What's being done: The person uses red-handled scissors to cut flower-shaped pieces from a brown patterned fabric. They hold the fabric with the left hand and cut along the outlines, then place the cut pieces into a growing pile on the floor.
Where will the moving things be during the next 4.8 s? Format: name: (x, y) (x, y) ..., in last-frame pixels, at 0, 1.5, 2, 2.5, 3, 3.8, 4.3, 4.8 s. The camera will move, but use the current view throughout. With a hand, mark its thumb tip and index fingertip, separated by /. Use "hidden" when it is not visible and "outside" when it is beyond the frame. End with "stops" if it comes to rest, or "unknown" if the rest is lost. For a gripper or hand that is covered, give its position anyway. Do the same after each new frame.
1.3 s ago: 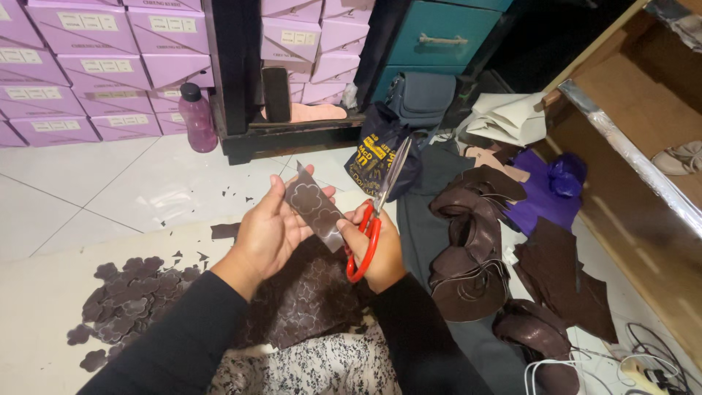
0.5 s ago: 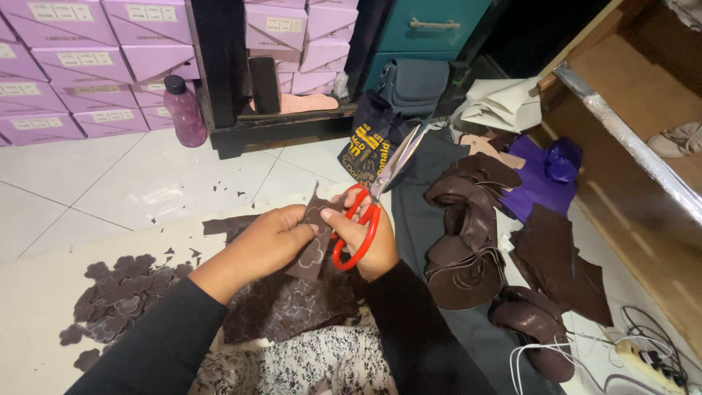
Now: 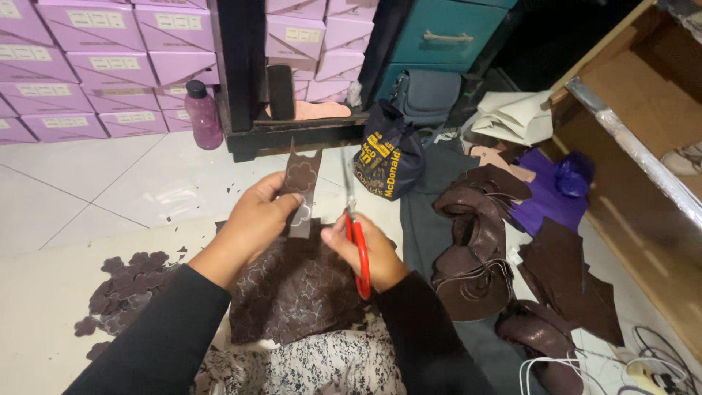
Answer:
red-handled scissors: (352, 217) (322, 228) (321, 228) (328, 228) stops
brown fabric strip with flower outlines: (299, 194) (293, 179) (290, 184) (302, 192) stops
left hand: (302, 196)/(310, 183) (294, 182)/(291, 167) (289, 179)/(289, 171) (302, 189)/(300, 184) (300, 183)/(297, 179) (301, 183)/(296, 180) (303, 186)/(295, 185) (299, 185)/(291, 185)
right hand: (328, 232)/(338, 235) (310, 232)/(322, 259) (308, 236)/(320, 257) (314, 243)/(310, 251) (315, 243)/(313, 252) (316, 245)/(305, 239) (313, 245)/(307, 246) (312, 245)/(305, 249)

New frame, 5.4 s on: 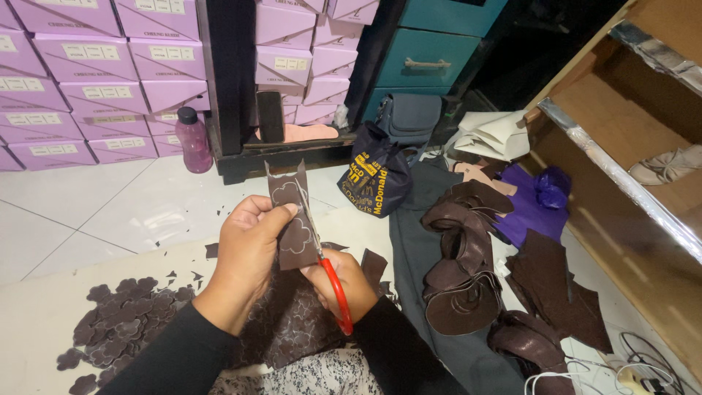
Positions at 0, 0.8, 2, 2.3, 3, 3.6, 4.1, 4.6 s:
brown fabric strip with flower outlines: (292, 218) (297, 235) (325, 230) (326, 230) (319, 228) (307, 225) (284, 227) (300, 231)
left hand: (290, 207)/(282, 206) (290, 209)/(289, 205) (307, 216)/(292, 217) (308, 215)/(294, 217) (298, 214)/(283, 210) (290, 209)/(277, 207) (290, 203)/(292, 198) (303, 211)/(303, 208)
right hand: (305, 266)/(301, 273) (311, 273)/(307, 277) (312, 271)/(314, 274) (311, 267)/(316, 272) (315, 268)/(317, 269) (311, 266)/(304, 263) (315, 267)/(317, 270) (312, 275)/(310, 276)

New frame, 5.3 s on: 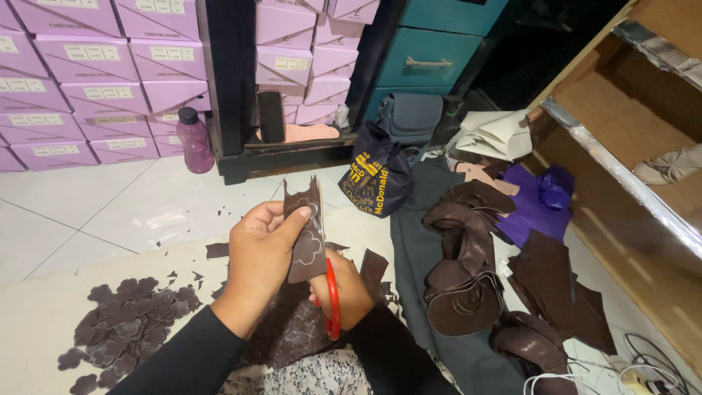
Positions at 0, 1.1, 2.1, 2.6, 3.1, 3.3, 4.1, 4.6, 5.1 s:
brown fabric strip with flower outlines: (304, 233) (300, 230) (286, 228) (284, 231) (275, 239) (271, 238) (279, 247) (295, 237) (292, 237)
left hand: (304, 211)/(304, 211) (297, 208)/(294, 207) (291, 205)/(289, 203) (295, 211)/(294, 201) (292, 222)/(286, 197) (287, 222)/(277, 189) (297, 232)/(290, 194) (315, 224)/(309, 215) (311, 217)/(310, 218)
right hand: (308, 267)/(301, 267) (310, 270)/(302, 273) (312, 268)/(322, 279) (314, 270)/(322, 280) (315, 280)/(324, 285) (314, 277)/(326, 282) (320, 289)/(327, 289) (331, 278)/(334, 279) (329, 278)/(335, 279)

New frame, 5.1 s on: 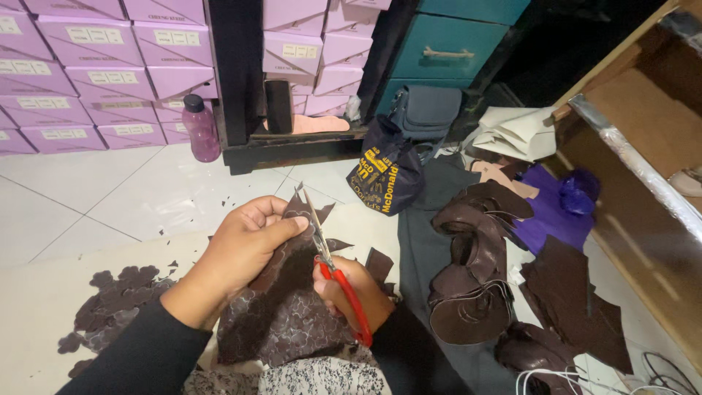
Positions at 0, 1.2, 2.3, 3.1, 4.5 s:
brown fabric strip with flower outlines: (280, 240) (303, 224) (271, 211) (277, 217) (273, 217)
left hand: (300, 220)/(300, 221) (308, 216)/(302, 241) (292, 205)/(296, 228) (306, 213)/(308, 226) (302, 212)/(297, 211)
right hand: (319, 286)/(325, 287) (314, 265)/(322, 271) (294, 281)/(296, 296) (310, 274)/(309, 281) (312, 280)/(315, 287)

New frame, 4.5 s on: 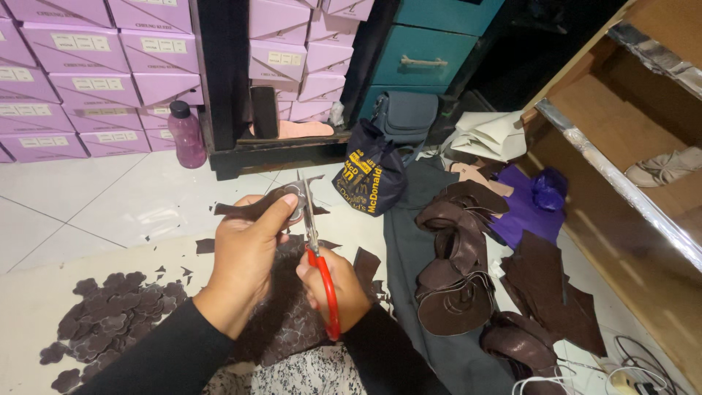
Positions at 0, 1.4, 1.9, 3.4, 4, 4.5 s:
brown fabric strip with flower outlines: (262, 206) (260, 204) (266, 202) (264, 184) stops
left hand: (289, 201)/(284, 201) (284, 196)/(280, 202) (289, 195)/(287, 203) (291, 207)/(293, 198) (270, 194)/(280, 197) (287, 210)/(292, 202)
right hand: (300, 267)/(303, 274) (303, 265)/(312, 275) (307, 264)/(309, 272) (315, 272)/(319, 278) stops

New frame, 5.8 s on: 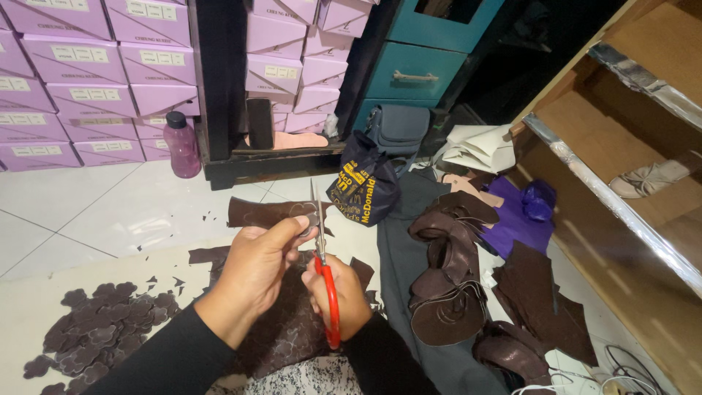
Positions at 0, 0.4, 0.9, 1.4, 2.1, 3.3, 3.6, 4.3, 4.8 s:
brown fabric strip with flower outlines: (275, 215) (276, 214) (268, 215) (265, 213) (264, 212) (261, 195) (260, 192) (280, 192) (281, 190)
left hand: (302, 220)/(308, 227) (302, 221)/(305, 223) (297, 219)/(298, 228) (297, 214)/(295, 226) (296, 218)/(295, 228) (291, 217)/(287, 210) (284, 216)/(281, 206) (295, 220)/(295, 203) (295, 219)/(293, 197)
right hand: (306, 275)/(308, 278) (306, 276)/(308, 280) (303, 282)/(304, 283) (304, 278)/(304, 283) (303, 276)/(303, 282) (308, 280)/(313, 290) (305, 279)/(312, 293) (304, 279)/(304, 286) (307, 278)/(312, 290)

